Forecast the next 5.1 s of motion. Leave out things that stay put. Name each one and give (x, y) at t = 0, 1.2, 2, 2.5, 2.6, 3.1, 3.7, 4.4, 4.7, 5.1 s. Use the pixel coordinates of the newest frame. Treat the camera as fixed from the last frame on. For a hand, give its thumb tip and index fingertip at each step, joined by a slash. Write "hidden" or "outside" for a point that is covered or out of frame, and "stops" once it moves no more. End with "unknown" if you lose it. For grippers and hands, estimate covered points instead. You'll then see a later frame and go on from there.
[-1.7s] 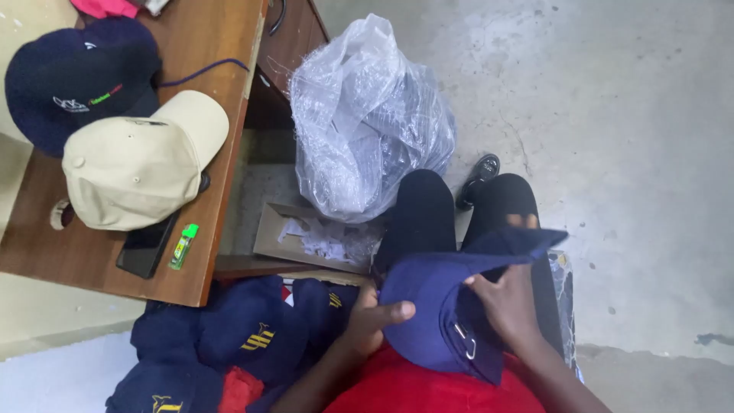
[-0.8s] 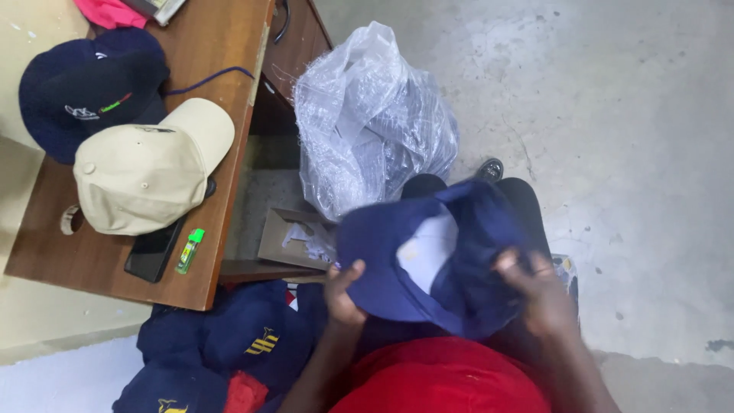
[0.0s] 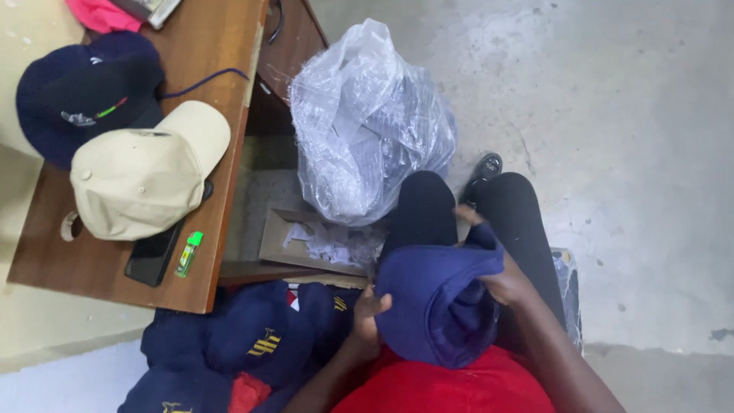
navy cap with gold embroidered logo: (438, 301) (445, 302) (454, 285) stops
purple thread snips: hidden (360, 266) (407, 289) (451, 310) stops
left hand: (391, 299)/(404, 277) (375, 263)/(370, 271) (427, 321)/(411, 261) (463, 321)/(455, 285) (463, 320)/(456, 287) (469, 324)/(458, 287) (464, 317)/(460, 288) (459, 318)/(458, 287) stops
right hand: (452, 256)/(457, 209) (502, 311)/(469, 276) (493, 300)/(472, 263) (493, 311)/(469, 288) (493, 312)/(468, 291) (492, 313)/(465, 285) (495, 317)/(469, 294) (495, 314)/(467, 288) (494, 323)/(485, 302) (496, 317)/(472, 288)

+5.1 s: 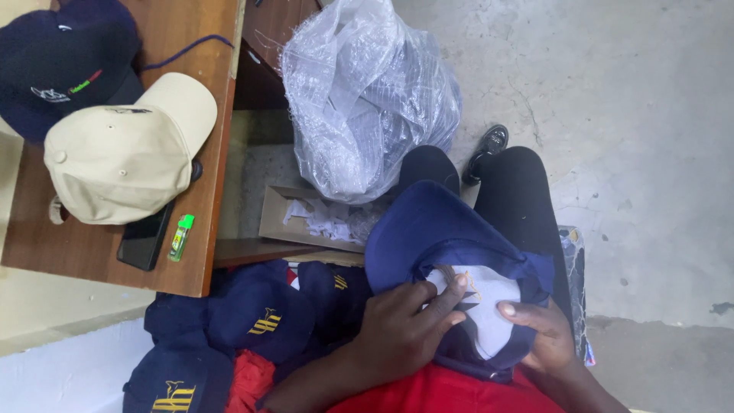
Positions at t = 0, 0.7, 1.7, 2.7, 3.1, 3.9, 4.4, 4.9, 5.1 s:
purple thread snips: (458, 302) (458, 295) (454, 302) (456, 306) (455, 305) (450, 299) (450, 296) (443, 298) (443, 296)
left hand: (462, 314)/(462, 283) (465, 306)/(465, 273) (453, 314)/(453, 279) (462, 316)/(455, 283) (462, 316)/(455, 281) (456, 312)/(454, 280) (454, 308)/(455, 287) stops
right hand: (502, 307)/(477, 275) (497, 312)/(491, 289) (504, 305)/(477, 270) (497, 310)/(474, 263) (496, 310)/(474, 264) (496, 312)/(478, 278) (492, 311)/(465, 274) (498, 314)/(479, 286) (496, 313)/(481, 294)

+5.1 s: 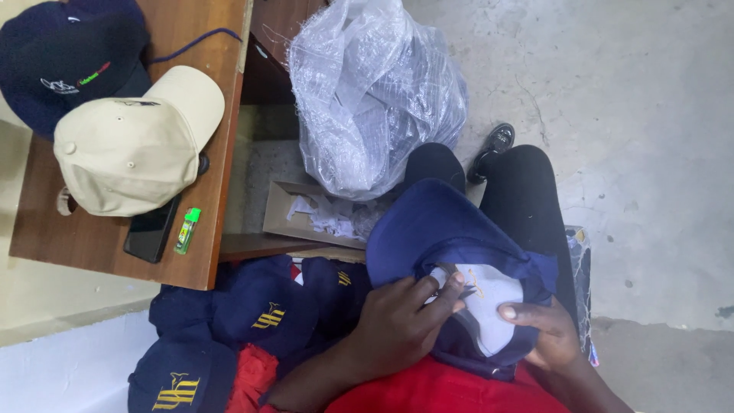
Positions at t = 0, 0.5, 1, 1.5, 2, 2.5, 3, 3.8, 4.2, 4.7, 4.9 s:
navy cap with gold embroidered logo: (461, 276) (463, 269) (454, 258) (451, 235) (485, 250) hidden hidden hidden hidden hidden hidden
purple thread snips: (452, 295) hidden hidden hidden (491, 319) (438, 278) stops
left hand: (458, 306)/(461, 281) (404, 288)/(411, 259) (401, 271)/(377, 223) (469, 311)/(477, 289) (486, 364)/(493, 299) (463, 282)/(455, 256) stops
right hand: (503, 314)/(488, 294) (509, 303)/(495, 285) (484, 264)/(489, 247) (525, 257)/(499, 243) (534, 287)/(507, 266) unknown

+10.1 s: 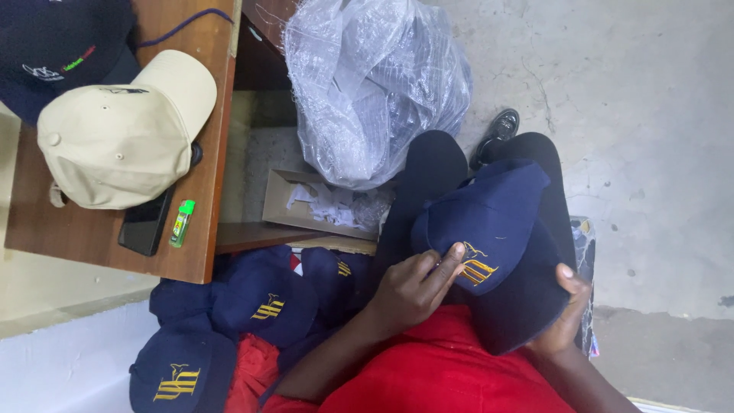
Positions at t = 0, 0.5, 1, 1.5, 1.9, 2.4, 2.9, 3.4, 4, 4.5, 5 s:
purple thread snips: hidden hidden hidden (408, 231) (409, 232) (412, 235) (414, 233) (413, 229) (415, 243) (435, 258) (442, 255)
left hand: (461, 269)/(468, 248) (462, 266)/(470, 246) (437, 262)/(448, 241) (434, 253)/(449, 244) (435, 252)/(451, 246) (437, 252)/(447, 242) (434, 250)/(448, 238) (434, 248)/(447, 240) (439, 258)/(445, 243) (453, 265)/(456, 247) (442, 263)/(457, 244)

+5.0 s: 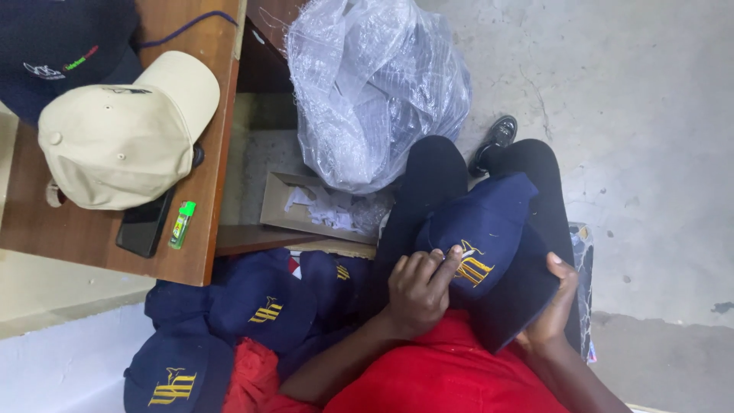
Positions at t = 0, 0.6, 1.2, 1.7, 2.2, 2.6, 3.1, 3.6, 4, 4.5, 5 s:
navy cap with gold embroidered logo: (484, 252) (479, 243) (477, 254) (477, 243) (440, 252) (223, 341) (233, 300) stops
beige baseball cap: (124, 135) (124, 135) (124, 135) (124, 135) (124, 135) (124, 135) (124, 135) (121, 130) (114, 145) (425, 227) (442, 215)
purple thread snips: (443, 259) hidden hidden (384, 241) (358, 259) (170, 309) (132, 265) (86, 211) (58, 195) (325, 210) (358, 211)
left hand: (443, 267)/(458, 248) (430, 236)/(440, 220) (411, 247)/(422, 219) (400, 231)/(413, 225) (373, 257)/(380, 249) (185, 298)/(189, 302) (146, 292)/(155, 277) (98, 185)/(34, 193) (67, 165)/(63, 164) (340, 198)/(344, 200) (377, 193)/(377, 205)
right hand: (560, 255)/(512, 231) (514, 295)/(487, 248) (557, 266)/(506, 232) (552, 311)/(525, 291) unknown

